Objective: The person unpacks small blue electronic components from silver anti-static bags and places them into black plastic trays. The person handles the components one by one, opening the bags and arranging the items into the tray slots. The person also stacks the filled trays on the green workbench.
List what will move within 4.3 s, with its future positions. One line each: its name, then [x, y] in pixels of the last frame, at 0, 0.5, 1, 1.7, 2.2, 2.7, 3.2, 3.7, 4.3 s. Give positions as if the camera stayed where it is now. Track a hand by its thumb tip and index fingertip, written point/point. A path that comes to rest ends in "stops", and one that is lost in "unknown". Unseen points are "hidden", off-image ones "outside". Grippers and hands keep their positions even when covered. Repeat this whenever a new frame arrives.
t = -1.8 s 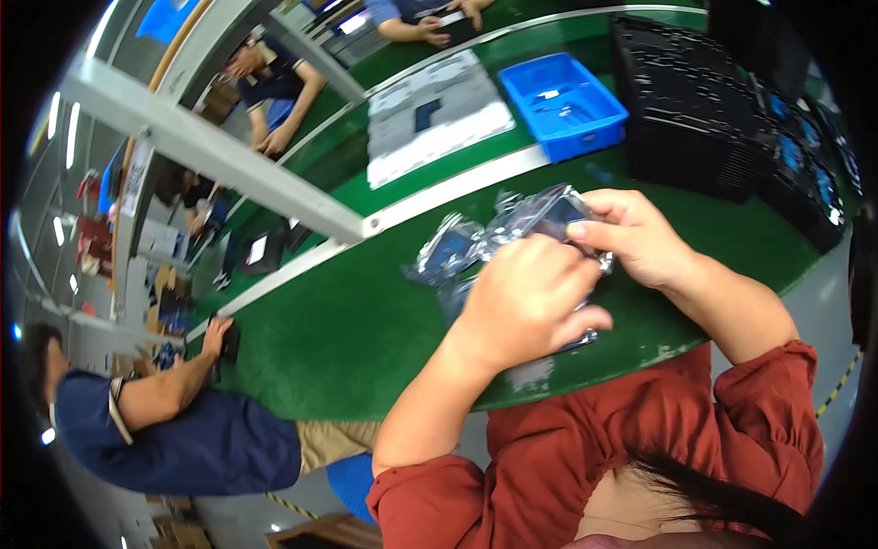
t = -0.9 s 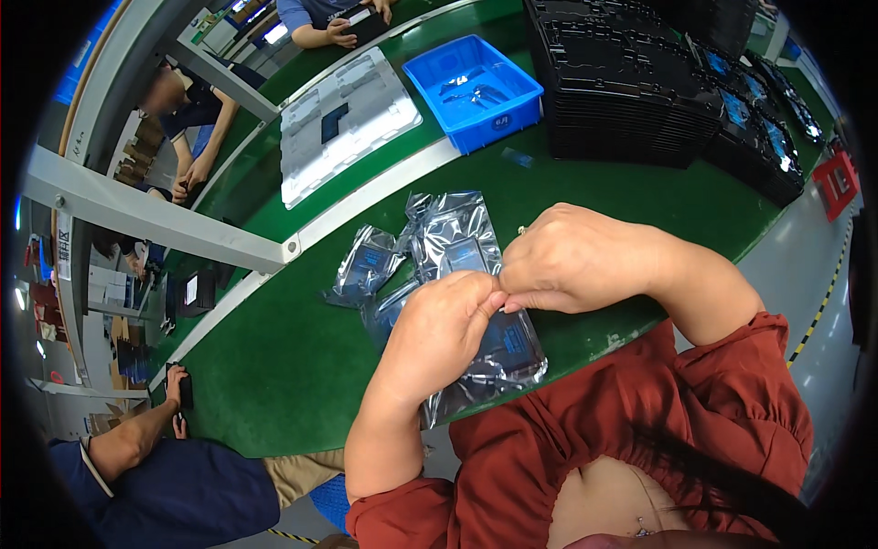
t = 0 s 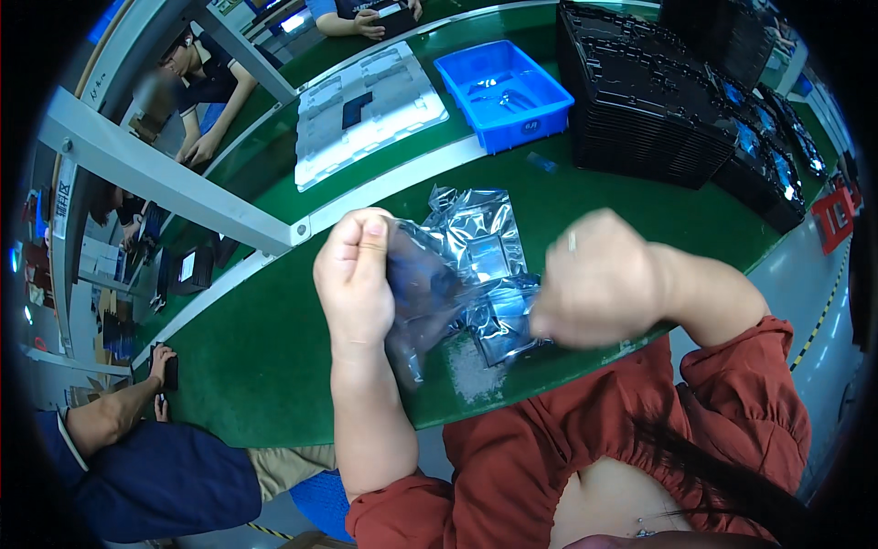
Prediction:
silver anti-static bag: [425, 295] [442, 281] [475, 274] [298, 293] [302, 286] stops
silver anti-static bag: [380, 253] [380, 253] [380, 253] [380, 253] [397, 252] [396, 260] [524, 308] [515, 342] [507, 341]
small blue circuit board: hidden hidden hidden [568, 214] [560, 233] [562, 219] [565, 203] stops
left hand: [374, 212]/[394, 227] [418, 221]/[422, 227] [464, 236]/[462, 239] [266, 260]/[267, 258] [374, 230]/[366, 229] [371, 225]/[364, 229] [501, 270]/[497, 270] [508, 290]/[510, 293] [511, 285]/[511, 291]
right hand: [537, 328]/[561, 314] [491, 167]/[488, 160] [513, 267]/[509, 252] [567, 180]/[571, 178] [542, 217]/[540, 199] [530, 226]/[525, 212] [523, 278]/[526, 255] [542, 310]/[565, 300] [525, 308]/[544, 291]

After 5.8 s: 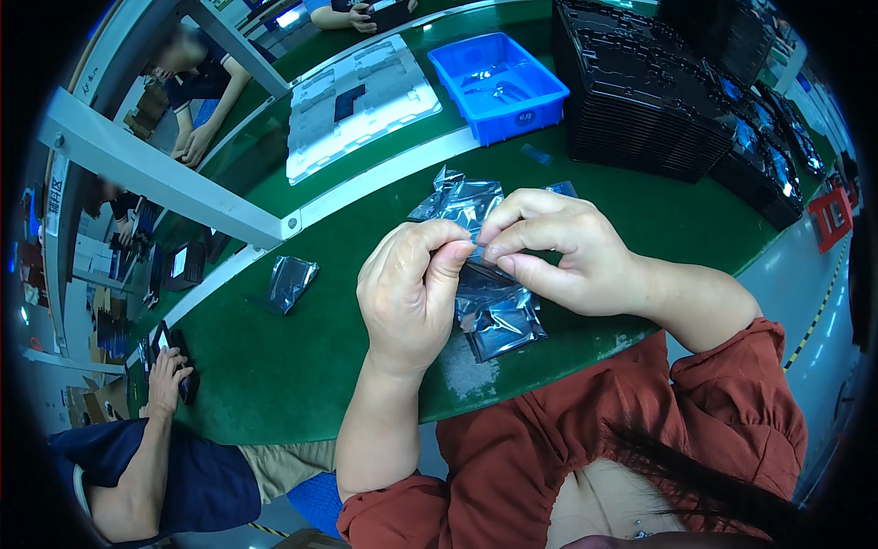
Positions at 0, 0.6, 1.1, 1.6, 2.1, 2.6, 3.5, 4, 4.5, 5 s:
silver anti-static bag: [477, 274] [482, 278] [287, 263] [301, 294] stops
silver anti-static bag: [411, 307] [411, 307] [411, 307] [411, 307] [416, 317] [485, 301] [433, 289] [438, 288] [464, 276] [472, 269]
small blue circuit board: hidden hidden [543, 210] [543, 234] [546, 223] stops
left hand: [470, 240]/[457, 238] [485, 239]/[480, 235] [258, 242]/[258, 242] [400, 271]/[388, 264] [407, 292]/[393, 282] [463, 274]/[462, 267] [417, 247]/[420, 258] [402, 222]/[406, 225] [442, 234]/[434, 196] [470, 256]/[460, 256]
right hand: [505, 270]/[493, 258] [500, 277]/[491, 266] [538, 166]/[541, 178] [524, 214]/[523, 197] [523, 227]/[518, 211] [505, 273]/[503, 245] [539, 406]/[573, 391] [510, 87]/[499, 63] [478, 232]/[482, 251] [482, 210]/[486, 209]

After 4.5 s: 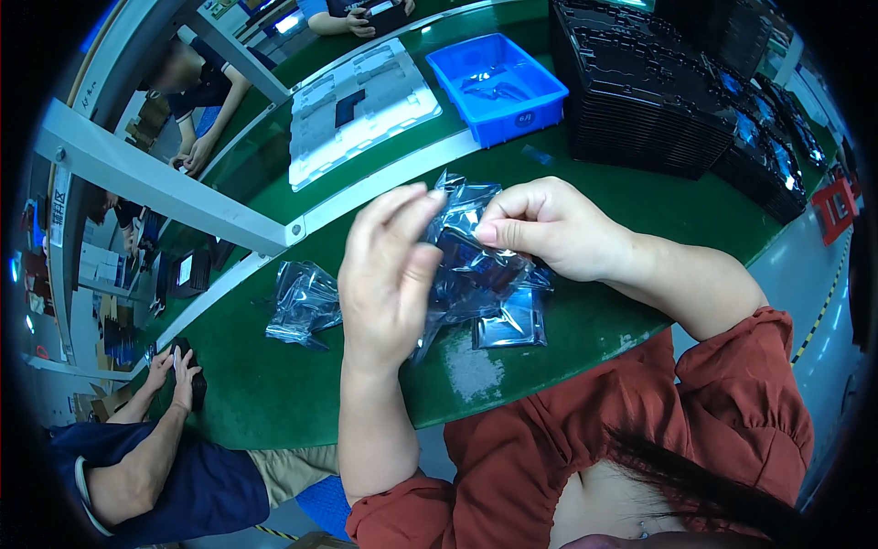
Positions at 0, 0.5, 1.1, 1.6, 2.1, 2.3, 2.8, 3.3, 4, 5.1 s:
silver anti-static bag: [464, 281] [471, 274] [491, 261] [459, 265] [308, 279] [331, 286] stops
silver anti-static bag: [509, 316] [509, 316] [509, 316] [509, 316] [509, 316] [508, 308] [477, 176] [416, 257] [495, 330] [392, 295]
small blue circuit board: hidden hidden hidden [489, 179] [547, 197] stops
left hand: [442, 239]/[433, 201] [471, 260]/[461, 260] [485, 273]/[487, 265] [428, 240]/[416, 222] [279, 270]/[255, 250] [300, 241]/[281, 217] [405, 230]/[410, 264] [360, 217]/[376, 202] [506, 282]/[500, 279] [360, 213]/[375, 225]
right hand: [478, 236]/[484, 254] [483, 213]/[487, 212] [488, 270]/[478, 254] [502, 156]/[499, 165] [528, 185]/[533, 172] [509, 322]/[507, 263] [524, 157]/[510, 143] [481, 300]/[478, 286] [522, 286]/[517, 267] [527, 324]/[529, 319]

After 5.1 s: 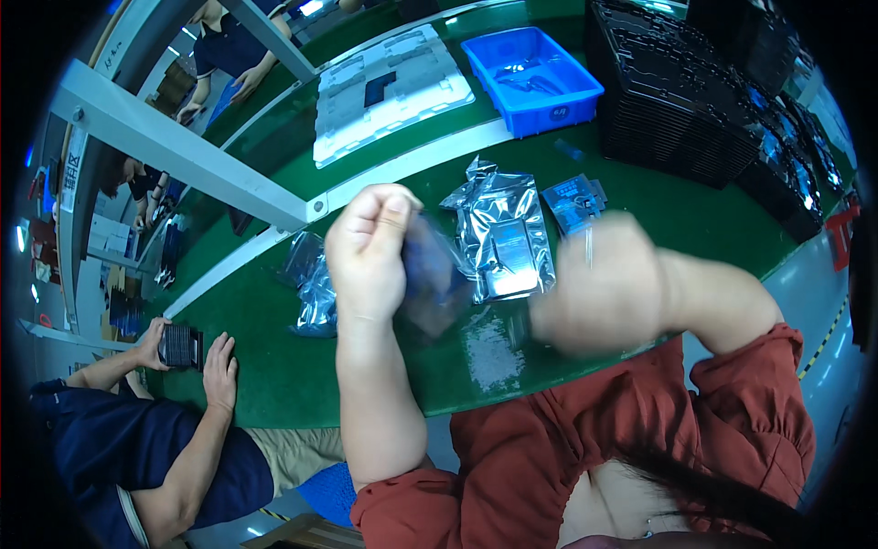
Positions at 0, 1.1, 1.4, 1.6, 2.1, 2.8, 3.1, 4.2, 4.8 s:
silver anti-static bag: [432, 272] [528, 257] [532, 259] [532, 262] [537, 283] [521, 279] [520, 265] [347, 257] [347, 257]
silver anti-static bag: [503, 237] hidden hidden hidden hidden hidden hidden [508, 240] [448, 216]
left hand: [396, 188]/[410, 202] [516, 241]/[528, 200] [518, 238]/[512, 228] [531, 255]/[516, 252] [530, 270]/[532, 258] [515, 262]/[520, 248] [519, 238]/[500, 189] [455, 226]/[432, 189] [406, 196]/[373, 150]
right hand: [558, 315]/[561, 310] [522, 215]/[528, 241] [522, 219]/[529, 241] [528, 209]/[532, 210] [527, 224]/[531, 233] [540, 231]/[529, 220] [541, 216]/[536, 220] [549, 230]/[536, 199] [514, 255]/[509, 223]

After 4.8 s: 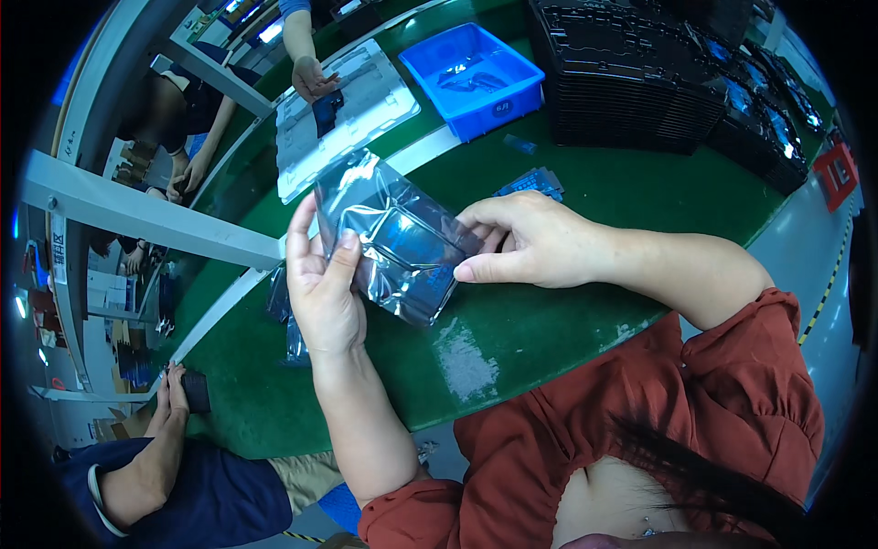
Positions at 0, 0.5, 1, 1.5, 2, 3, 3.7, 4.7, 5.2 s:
silver anti-static bag: [398, 240] [482, 312] [487, 330] [473, 333] [457, 348] [439, 287] [467, 301] [500, 297] [427, 267]
left hand: [352, 230]/[317, 189] [462, 267]/[455, 247] [478, 271]/[474, 273] [479, 264]/[483, 268] [491, 257]/[489, 271] [404, 230]/[411, 219] [463, 259]/[457, 254] [488, 274]/[495, 263] [401, 233]/[383, 211]
right hand: [466, 268]/[462, 234] [473, 272]/[480, 258] [498, 277]/[507, 260] [491, 279]/[500, 258] [520, 293]/[530, 285] [454, 236]/[461, 255] [475, 210]/[483, 204] [499, 271]/[506, 257] [494, 113]/[491, 136]

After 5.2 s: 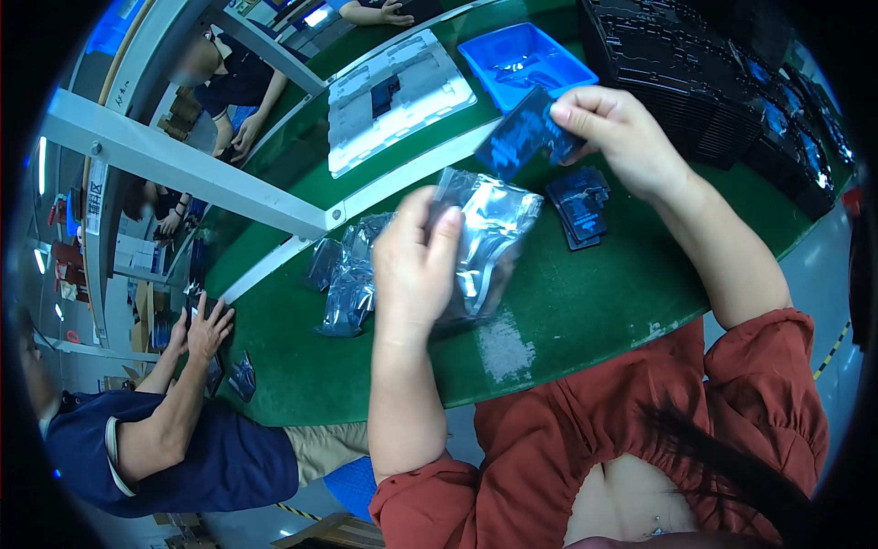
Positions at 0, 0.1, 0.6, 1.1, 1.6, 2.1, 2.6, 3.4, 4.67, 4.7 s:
silver anti-static bag: [480, 244] [408, 238] [348, 272] stops
silver anti-static bag: [241, 376] [241, 376] [241, 376] [250, 368] [398, 264] [498, 243] [524, 303] [433, 264] [500, 254] [501, 252]
small blue circuit board: [525, 135] [545, 142] [576, 204] [575, 217] [573, 186] [573, 186] [573, 186] [573, 186] hidden hidden
left hand: [454, 212]/[437, 191] [376, 215]/[365, 196] [262, 244]/[255, 232] [253, 372]/[251, 367] [436, 318]/[447, 301] [455, 226]/[438, 223] [515, 247]/[511, 247] [412, 210]/[424, 222] [470, 209]/[473, 213] [475, 210]/[477, 213]
right hand: [551, 109]/[545, 130] [554, 107]/[552, 128] [564, 158]/[563, 142] [564, 203]/[552, 186] [518, 250]/[491, 243] [522, 243]/[533, 236] [530, 255]/[535, 239] [577, 363]/[617, 354] [524, 237]/[523, 228] [524, 238]/[524, 231]

